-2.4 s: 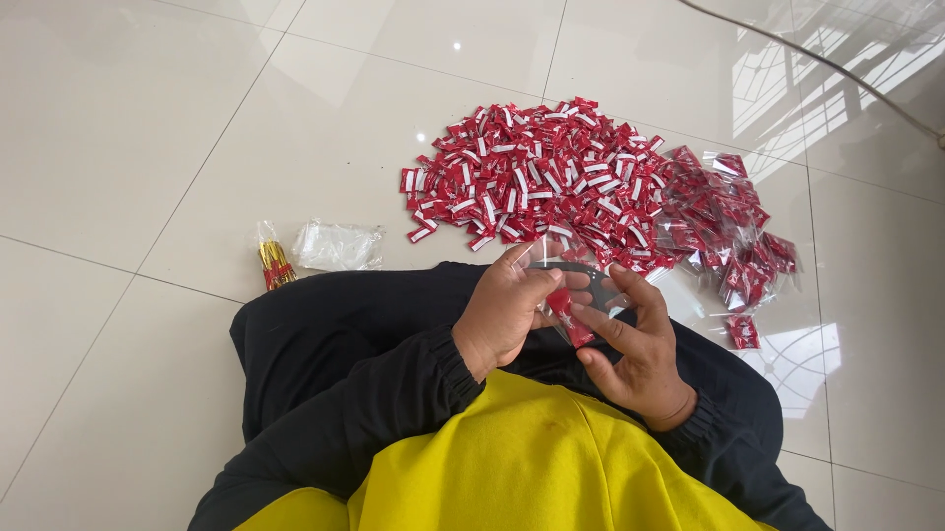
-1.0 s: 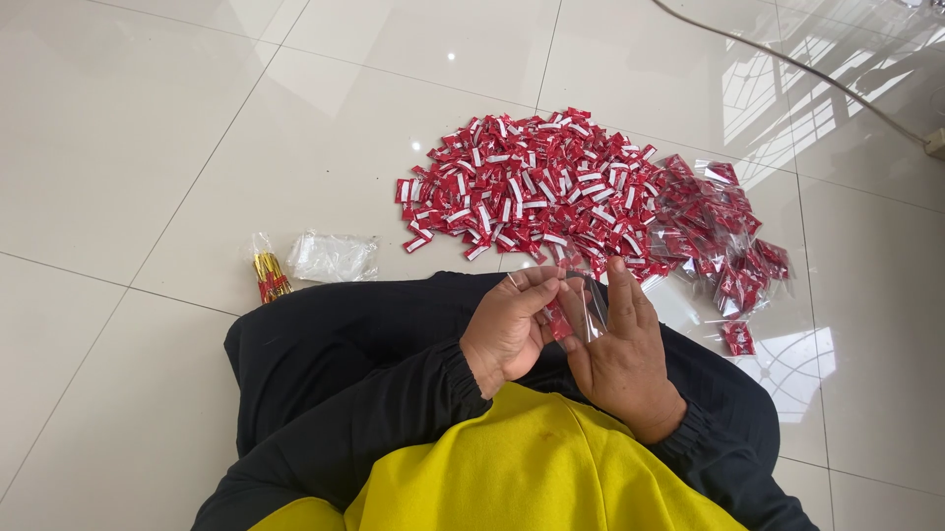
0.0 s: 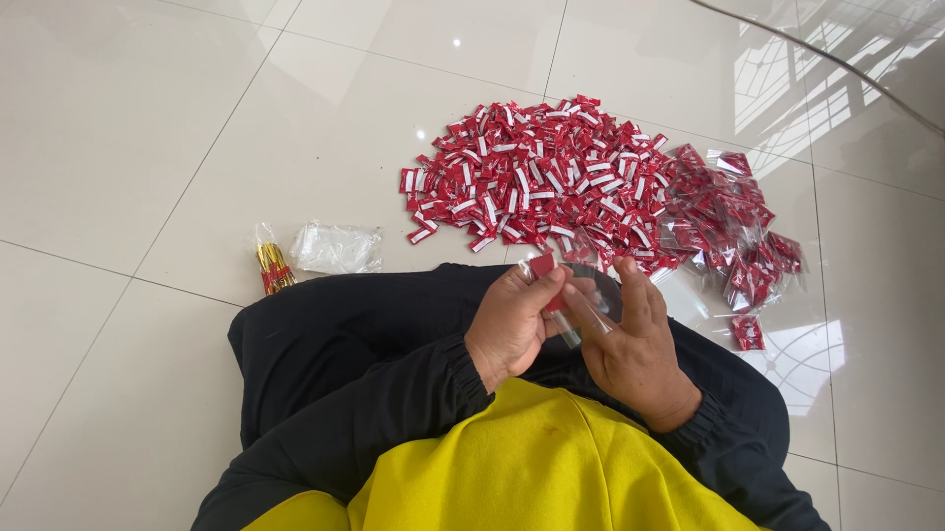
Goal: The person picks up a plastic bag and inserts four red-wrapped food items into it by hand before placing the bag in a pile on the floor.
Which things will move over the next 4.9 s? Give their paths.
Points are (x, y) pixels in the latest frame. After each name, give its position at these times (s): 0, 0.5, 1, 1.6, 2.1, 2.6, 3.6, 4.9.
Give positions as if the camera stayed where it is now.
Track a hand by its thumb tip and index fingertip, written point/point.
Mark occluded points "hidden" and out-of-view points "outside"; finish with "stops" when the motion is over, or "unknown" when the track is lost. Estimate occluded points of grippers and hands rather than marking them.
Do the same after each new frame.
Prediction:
clear plastic bag: (569, 295) (534, 274) (530, 286) (527, 283) (523, 280) (543, 278) (582, 313) (540, 262)
red-wrapped candy: (548, 280) (504, 263) (502, 272) (498, 269) (496, 270) (512, 266) (556, 294) (516, 260)
red-wrapped candy: hidden hidden hidden hidden (618, 240) (608, 275) (601, 300) (620, 275)
left hand: (560, 269)/(565, 267) (502, 246)/(523, 251) (499, 254)/(515, 258) (494, 254)/(511, 257) (491, 252)/(508, 255) (506, 247)/(528, 254) (564, 273)/(583, 287) (513, 241)/(530, 245)
right hand: (590, 318)/(560, 292) (640, 282)/(613, 267) (613, 281)/(590, 279) (617, 268)/(605, 262) (621, 263)/(612, 238) (628, 288)/(626, 285) (626, 296)/(625, 303) (622, 285)/(626, 284)

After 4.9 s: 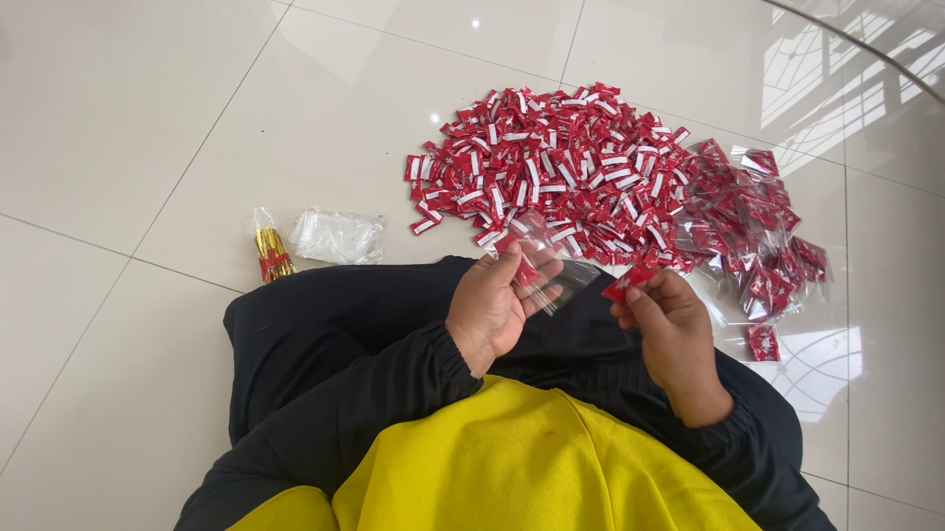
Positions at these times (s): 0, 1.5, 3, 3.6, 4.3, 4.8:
clear plastic bag: (543, 265) (566, 285) (536, 289) (528, 287) (554, 308) (560, 301)
red-wrapped candy: (518, 263) (537, 277) (509, 285) (501, 282) (531, 298) (532, 293)
red-wrapped candy: (628, 283) (560, 273) (529, 277) (520, 275) (551, 294) (554, 287)
left hand: (515, 242)/(533, 247) (537, 257)/(553, 254) (518, 259)/(510, 262) (509, 257)/(503, 260) (547, 276)/(541, 278) (545, 266)/(543, 270)
right hand: (629, 293)/(633, 292) (595, 329)/(572, 290) (612, 269)/(600, 257) (626, 253)/(617, 240) (553, 289)/(558, 270) (558, 302)/(547, 282)

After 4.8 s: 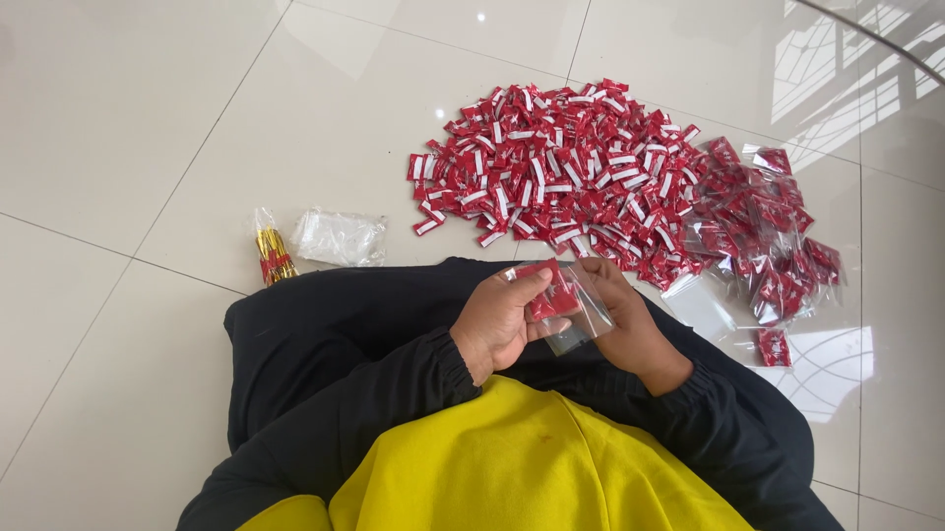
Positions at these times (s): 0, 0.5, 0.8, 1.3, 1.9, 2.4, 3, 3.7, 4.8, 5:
clear plastic bag: (565, 304) (564, 293) (488, 260) (496, 261) (502, 260) (516, 261) (522, 265) (542, 273) (544, 284) (548, 285)
red-wrapped candy: (537, 295) (536, 287) (466, 256) (473, 260) (480, 259) (494, 261) (502, 266) (515, 273) (521, 281) (525, 283)
red-wrapped candy: (560, 289) (556, 279) (483, 246) (490, 250) (499, 250) (509, 252) (519, 257) (530, 263) (539, 273) (543, 277)
red-wrapped candy: hidden hidden (546, 287) (576, 304) (593, 288) (609, 294) (577, 286) (560, 272) stops
left hand: (551, 267)/(549, 271) (546, 260)/(546, 263) (472, 228)/(473, 228) (473, 233)/(473, 233) (485, 231)/(483, 231) (495, 232)/(492, 233) (501, 235)/(505, 235) (511, 243)/(515, 243) (524, 252)/(527, 256) (533, 257)/(533, 260)
right hand: (564, 305)/(553, 284) (566, 304)/(569, 283) (603, 274)/(597, 265) (574, 309)/(562, 293) (596, 298)/(590, 267) (611, 291)/(608, 278) (591, 292)/(605, 293) (599, 317)/(578, 288) (595, 319)/(568, 288) (599, 318)/(567, 278)

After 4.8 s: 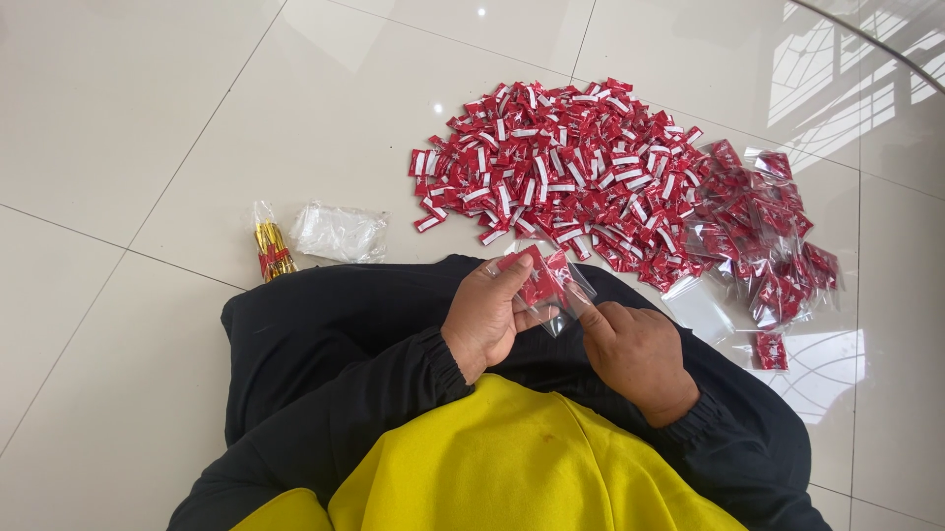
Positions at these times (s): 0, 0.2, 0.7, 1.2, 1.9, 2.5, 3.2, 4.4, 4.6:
clear plastic bag: (546, 286) (550, 288) (553, 290) (556, 309) (565, 329) (569, 333) (574, 335) (584, 343) (595, 341)
red-wrapped candy: (524, 283) (528, 285) (533, 287) (530, 306) (536, 339) (540, 344) (544, 346) (546, 350) (580, 335)
red-wrapped candy: (542, 276) (546, 279) (547, 278) (545, 296) (549, 317) (551, 324) (550, 316) (554, 321) (588, 348)
red-wrapped candy: (561, 271) (562, 273) (564, 273) (559, 297) (570, 322) (577, 326) (576, 334) (578, 341) (598, 361)
left hand: (528, 254)/(530, 258) (537, 260)/(536, 262) (540, 263)/(536, 266) (544, 268)/(546, 278) (551, 311)/(553, 301) (568, 322)/(563, 314) (575, 325)/(571, 310) (582, 333)/(579, 310) (580, 303)/(579, 302)
right hand: (597, 323)/(570, 291) (601, 322)/(570, 281) (603, 334)/(574, 306) (599, 337)/(577, 318) (627, 349)/(585, 321) (634, 355)/(597, 324) (629, 360)/(588, 336) (628, 353)/(644, 323) (628, 342)/(621, 335)

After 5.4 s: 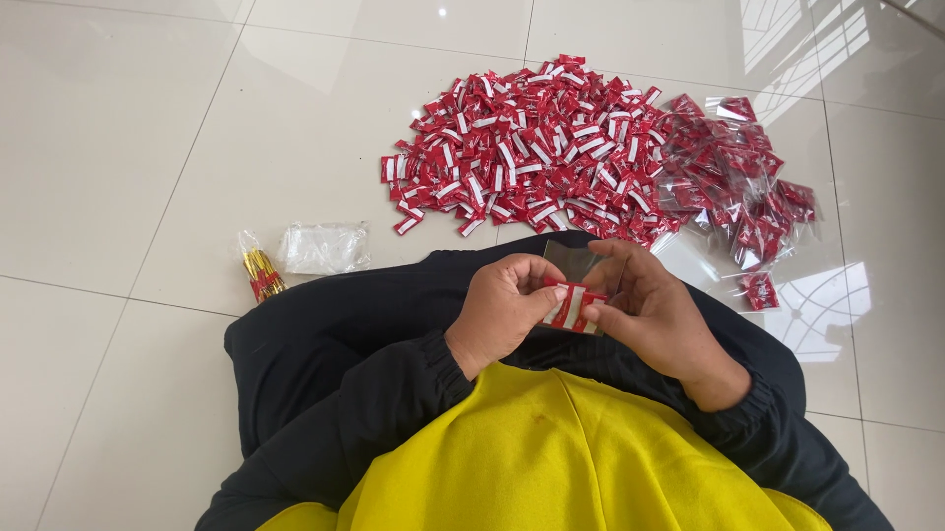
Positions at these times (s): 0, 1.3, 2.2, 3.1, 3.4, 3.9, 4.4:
clear plastic bag: (573, 292) (581, 313) (764, 228) hidden hidden hidden hidden
clear plastic bag: hidden hidden hidden (676, 265) (593, 265) (480, 260) (497, 286)
left hand: (563, 291)/(562, 277) (553, 287)/(562, 284) (462, 286)/(464, 285) (475, 310)/(459, 317) (516, 293)/(503, 257) (484, 267)/(490, 268) (492, 274)/(495, 268)
right hand: (583, 315)/(589, 251) (616, 292)/(606, 286) (755, 257)/(757, 236) (687, 265)/(691, 266) (587, 242)/(584, 239) (519, 266)/(512, 252) (509, 285)/(503, 282)

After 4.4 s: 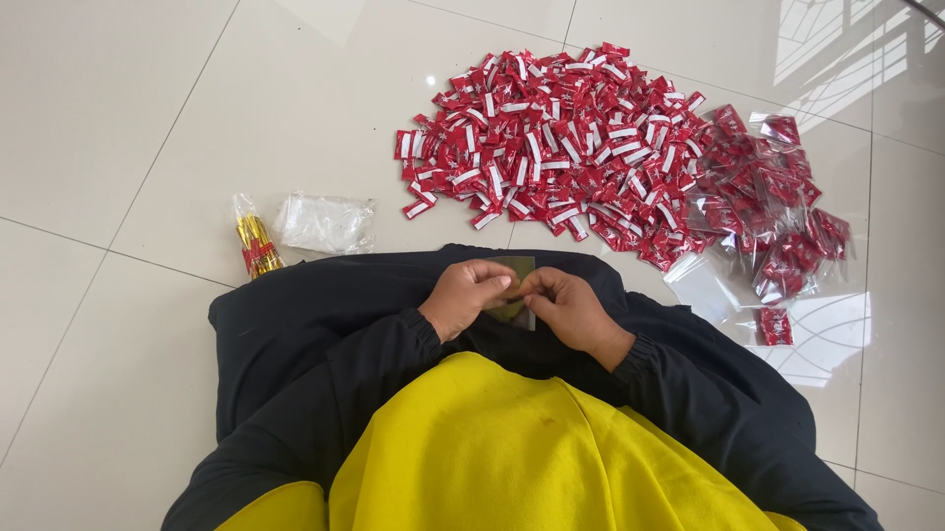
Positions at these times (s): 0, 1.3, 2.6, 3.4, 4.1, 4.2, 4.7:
clear plastic bag: (512, 292) (499, 295) (497, 266) (504, 257) (526, 253) (528, 256) (549, 270)
red-wrapped candy: hidden hidden (535, 295) (545, 284) (533, 274) (535, 277) (540, 257)
left hand: (509, 279)/(512, 272) (494, 267)/(494, 274) (482, 221)/(488, 229) (485, 217)/(496, 219) (522, 247)/(515, 220) (527, 253)/(519, 221) (533, 260)/(537, 230)
right hand: (527, 295)/(521, 290) (637, 251)/(633, 239) (550, 308)/(550, 296) (560, 299)/(562, 290) (597, 304)/(555, 284) (598, 303)/(551, 285) (592, 293)/(546, 283)

